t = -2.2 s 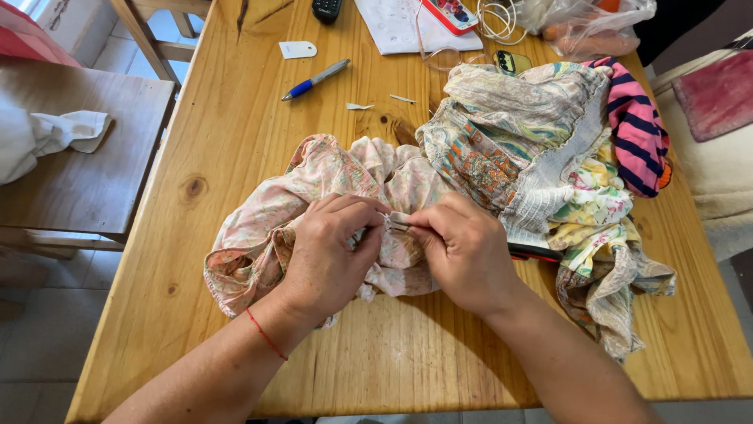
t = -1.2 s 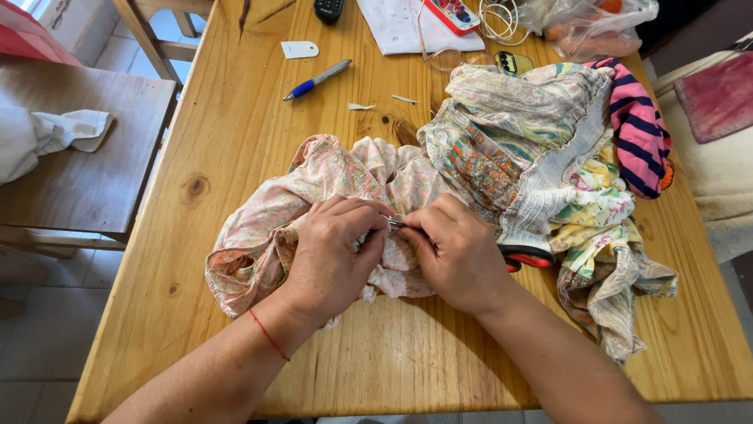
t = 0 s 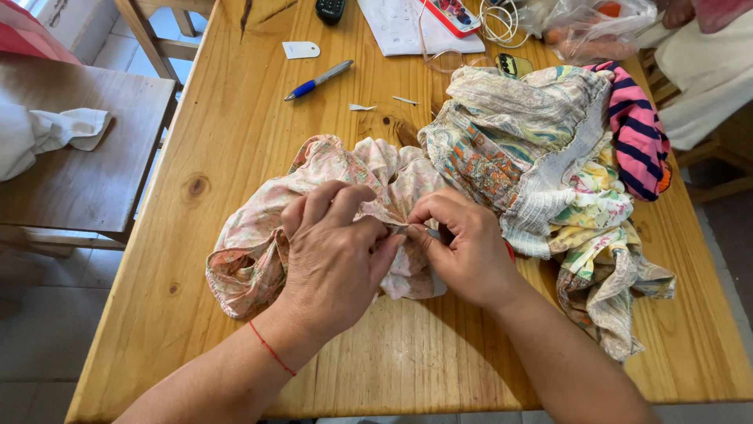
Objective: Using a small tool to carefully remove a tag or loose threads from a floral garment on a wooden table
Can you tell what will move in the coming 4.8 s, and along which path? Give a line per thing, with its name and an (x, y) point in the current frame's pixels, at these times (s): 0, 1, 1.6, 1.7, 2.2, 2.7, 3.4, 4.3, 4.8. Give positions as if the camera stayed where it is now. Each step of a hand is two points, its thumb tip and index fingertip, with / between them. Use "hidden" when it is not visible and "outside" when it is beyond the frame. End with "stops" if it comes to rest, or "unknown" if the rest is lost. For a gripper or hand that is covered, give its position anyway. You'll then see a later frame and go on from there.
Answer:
pale pink floral garment: (324, 194) (328, 200) (328, 200) (327, 200) (326, 200) (325, 200) (326, 200) (355, 201) (370, 205)
red and black handled scissors: (471, 239) (480, 241) (486, 245) (485, 246) (480, 248) (482, 247) (492, 242) (450, 239) (477, 215)
left hand: (396, 235)/(381, 241) (397, 246)/(396, 250) (387, 234)/(387, 235) (389, 234)/(389, 235) (392, 237)/(391, 239) (389, 239)/(389, 239) (389, 241)/(389, 241) (400, 240)/(368, 241) (393, 240)/(380, 196)
right hand: (405, 221)/(408, 230) (402, 222)/(423, 217) (406, 228)/(404, 221) (406, 231)/(403, 228) (405, 231)/(410, 232) (402, 230)/(407, 233) (420, 216)/(414, 213) (414, 236)/(407, 237) (450, 208)/(447, 216)

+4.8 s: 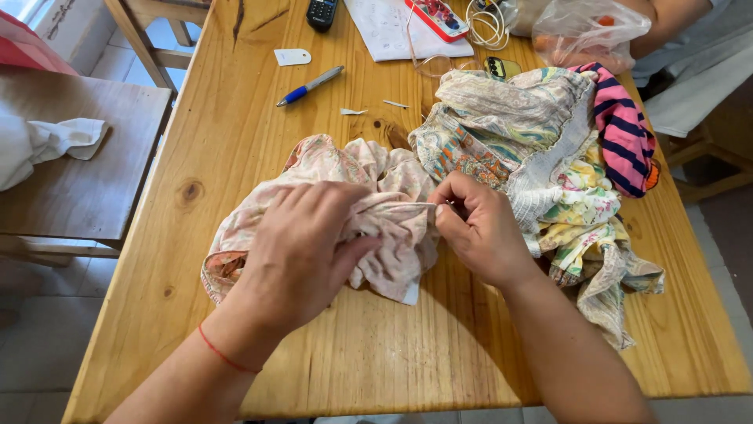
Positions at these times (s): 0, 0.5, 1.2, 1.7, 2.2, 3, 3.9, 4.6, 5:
pale pink floral garment: (359, 206) (337, 220) (340, 198) (345, 217) (306, 197) (278, 174) (273, 174) stops
red and black handled scissors: (465, 214) (490, 238) (500, 255) (512, 242) (491, 241) (455, 239) (473, 241) (469, 234) (472, 240)
left hand: (382, 239)/(368, 197) (342, 299)/(322, 217) (321, 52)/(331, 56) (274, 210)/(276, 178) unknown
right hand: (438, 208)/(436, 215) (451, 202)/(445, 207) (450, 218)/(444, 223) (475, 201)/(466, 202) (448, 233)/(446, 237) (422, 231)/(418, 234) (405, 217)/(413, 221) (406, 225)/(396, 212) (403, 227)/(404, 226)

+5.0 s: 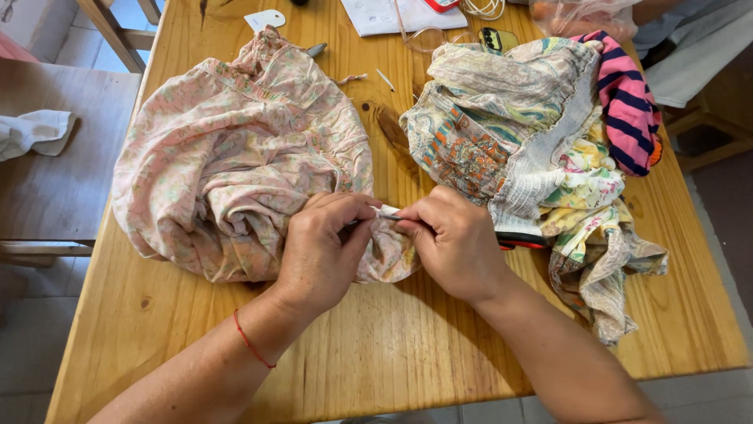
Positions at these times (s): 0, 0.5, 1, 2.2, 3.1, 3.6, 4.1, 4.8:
red and black handled scissors: (471, 230) (468, 229) (470, 229) (473, 229) (450, 238) (452, 237) (463, 231) (485, 227)
left hand: (373, 223)/(376, 223) (373, 222)/(374, 222) (372, 219)/(372, 218) (378, 227)/(379, 221) (384, 223)/(390, 223) (378, 228)/(381, 222) (386, 231)/(385, 230) (376, 223)/(378, 222)
right hand: (397, 218)/(398, 218) (393, 217)/(397, 215) (391, 218)/(390, 208) (397, 218)/(394, 196) (397, 233)/(394, 228) (383, 234)/(391, 238) (398, 213)/(398, 217) (404, 217)/(399, 216)

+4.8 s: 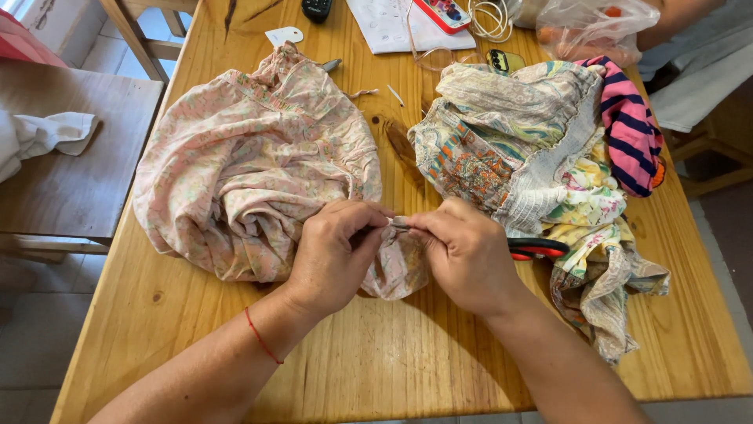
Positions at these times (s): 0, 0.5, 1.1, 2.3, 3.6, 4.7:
right hand: (411, 226)/(405, 224) (407, 226)/(416, 231) (404, 229)/(414, 231) (408, 224)/(408, 222) (407, 217)/(425, 204) (403, 228)/(412, 231)

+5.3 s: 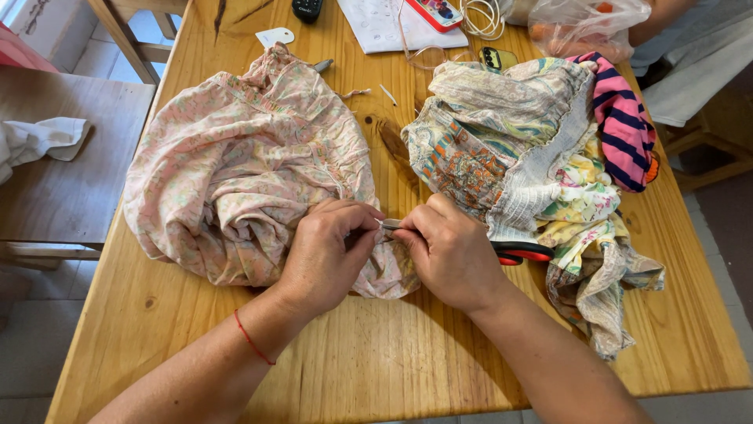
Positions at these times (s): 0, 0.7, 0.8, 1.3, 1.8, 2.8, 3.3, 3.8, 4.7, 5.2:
right hand: (396, 227)/(406, 233) (401, 221)/(405, 222) (405, 216)/(407, 210) (405, 220)/(404, 220) (400, 223)/(399, 225) (404, 227)/(399, 225) (400, 228)/(408, 229) (397, 228)/(402, 230) (405, 220)/(403, 222) (406, 218)/(403, 220)

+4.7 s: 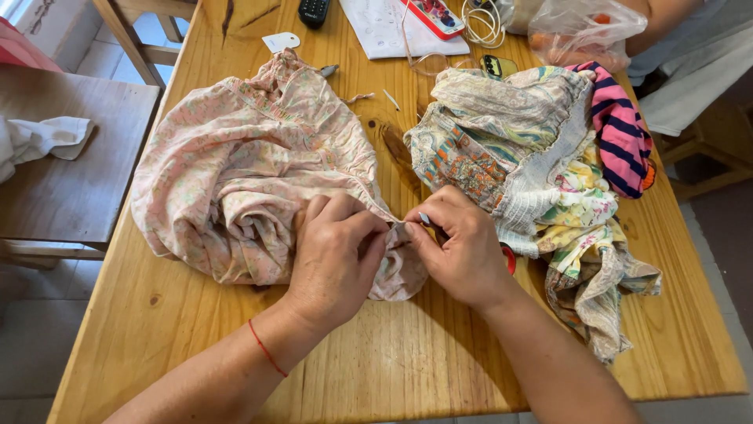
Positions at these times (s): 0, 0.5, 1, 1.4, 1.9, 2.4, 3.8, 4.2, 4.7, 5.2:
left hand: (389, 240)/(384, 236) (384, 238)/(384, 234) (393, 244)/(393, 246) (383, 238)/(385, 239) (382, 238)/(383, 239) (381, 238)/(383, 239) (384, 237)/(386, 236) (390, 241)/(389, 243) (377, 227)/(376, 226) (379, 229)/(379, 229)

